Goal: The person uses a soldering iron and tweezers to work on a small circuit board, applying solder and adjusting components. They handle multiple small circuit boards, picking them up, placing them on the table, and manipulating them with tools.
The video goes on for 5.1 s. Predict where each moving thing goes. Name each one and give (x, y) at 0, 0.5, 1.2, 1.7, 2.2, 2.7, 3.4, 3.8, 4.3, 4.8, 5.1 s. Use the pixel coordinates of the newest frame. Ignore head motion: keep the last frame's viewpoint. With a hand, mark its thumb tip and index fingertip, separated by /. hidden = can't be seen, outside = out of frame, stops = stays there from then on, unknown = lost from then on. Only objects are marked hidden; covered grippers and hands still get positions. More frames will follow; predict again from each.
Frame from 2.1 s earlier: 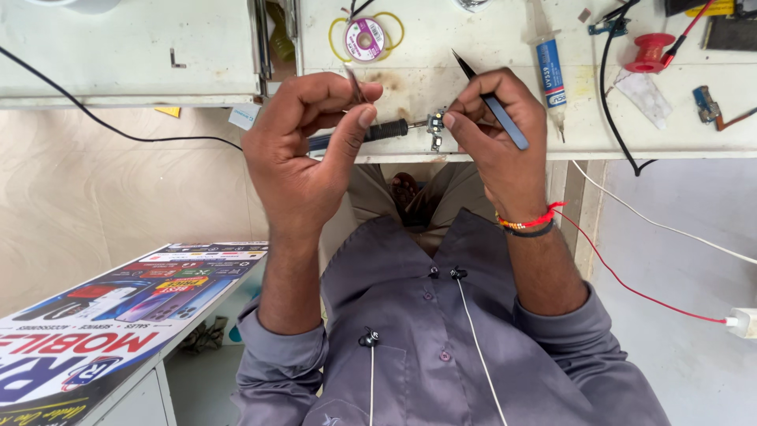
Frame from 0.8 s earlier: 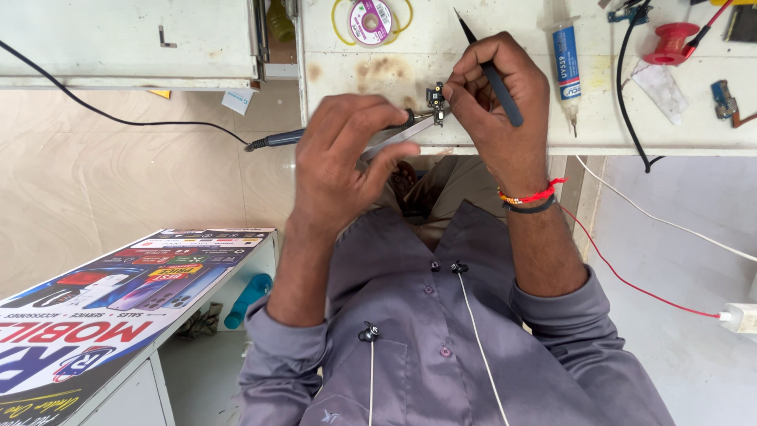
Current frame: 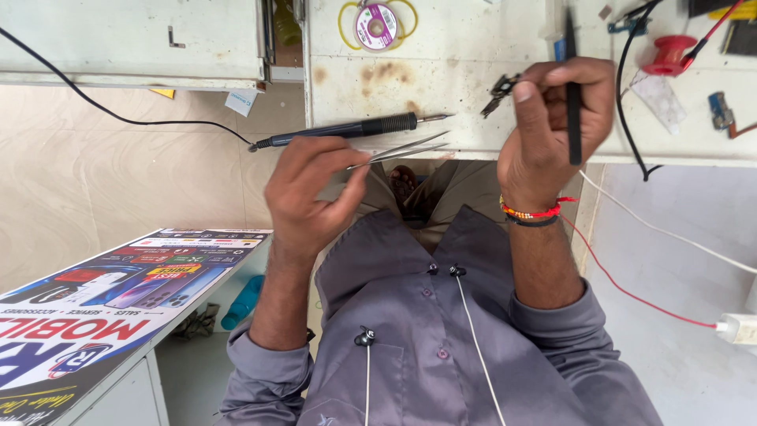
small black circuit board: (499, 95) (440, 94) (436, 96) (435, 100) (431, 105) (433, 107) (431, 101) (431, 101) (429, 104) stops
black tweezers: (572, 90) (496, 66) (489, 68) (482, 71) (504, 79) (504, 77) (495, 87) (472, 120) stops
silver tweezers: (396, 153) (367, 93) (393, 103) (391, 107) (392, 96) (398, 91) (391, 90) (391, 88) (388, 89) (393, 107) (391, 122)
left hand: (361, 169)/(359, 157) (346, 87)/(335, 80) (401, 105)/(391, 92) (404, 108)/(397, 95) (396, 101)/(386, 79) (401, 94)/(388, 70) (402, 95)/(394, 72) (402, 95)/(395, 71) (400, 95)/(390, 71) (407, 112)/(401, 93) (417, 123)/(412, 101)
right hand: (518, 80)/(552, 83) (451, 74)/(466, 66) (449, 77)/(462, 68) (443, 79)/(458, 73) (458, 77)/(476, 75) (460, 75)/(474, 78) (454, 96)/(469, 89) (443, 129)/(450, 117) (444, 127)/(451, 120) stops

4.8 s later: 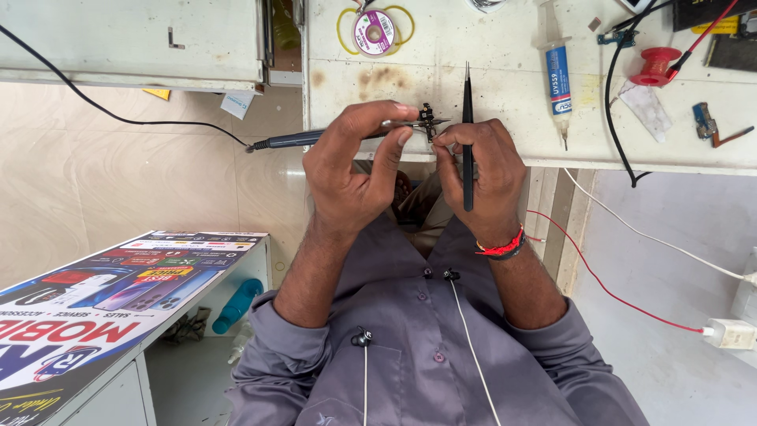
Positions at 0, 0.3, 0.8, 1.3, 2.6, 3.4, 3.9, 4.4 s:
black tweezers: (467, 137) (467, 138) (467, 137) (495, 141) (539, 171) (508, 154) (557, 160) (567, 160)
silver tweezers: (393, 125) (390, 139) (389, 136) (387, 139) (385, 146) (381, 145) stops
left hand: (407, 130)/(401, 112) (416, 140)/(412, 120) (419, 136)/(414, 121) (417, 136)/(413, 125) (417, 141)/(410, 131) (411, 140)/(405, 133) stops
right hand: (437, 143)/(447, 138) (439, 142)/(446, 139) (442, 144)/(446, 137) (464, 145)/(474, 138) (525, 156)/(530, 139) (490, 141)/(499, 127) (535, 146)/(551, 134) (541, 158)/(545, 148)

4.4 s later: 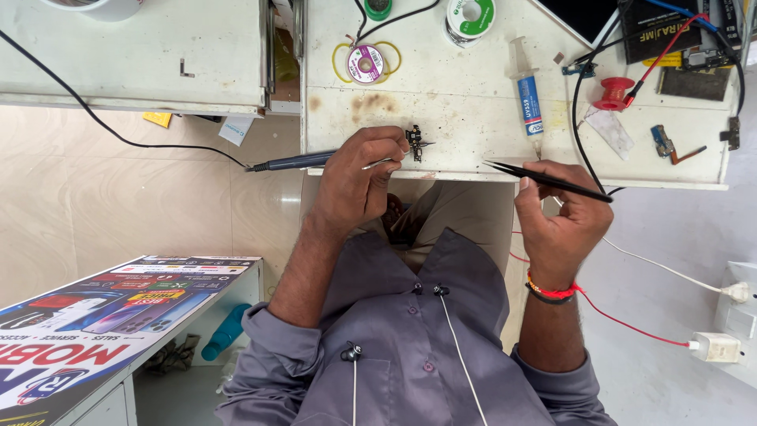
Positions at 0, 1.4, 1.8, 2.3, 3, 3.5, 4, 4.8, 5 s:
black tweezers: (550, 181) (541, 191) stops
right hand: (527, 179)/(530, 170) (519, 188)/(519, 179) (508, 182)/(511, 176) (515, 186)/(515, 180) (518, 186)/(521, 175) stops

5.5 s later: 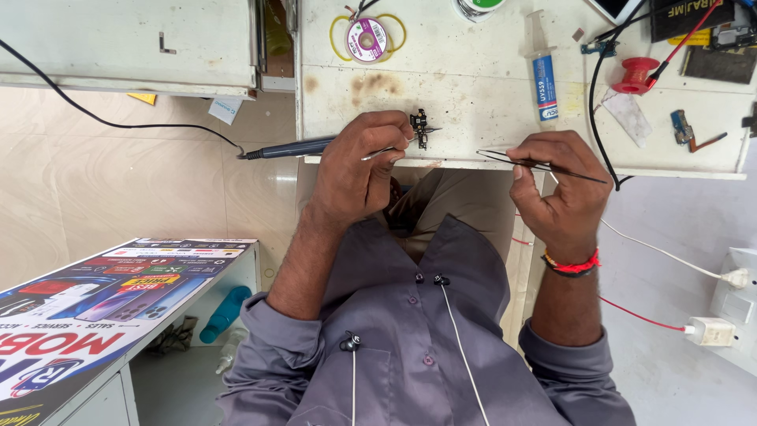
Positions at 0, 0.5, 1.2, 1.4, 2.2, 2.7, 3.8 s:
black tweezers: (543, 167) (536, 158) (539, 152) (518, 136) (496, 133) (494, 138) (521, 144)
right hand: (519, 166)/(518, 154) (512, 160)/(510, 146) (512, 153)/(509, 145) (492, 140)/(491, 127) (469, 133)/(470, 122) (464, 135)/(465, 126) (492, 142)/(494, 131)

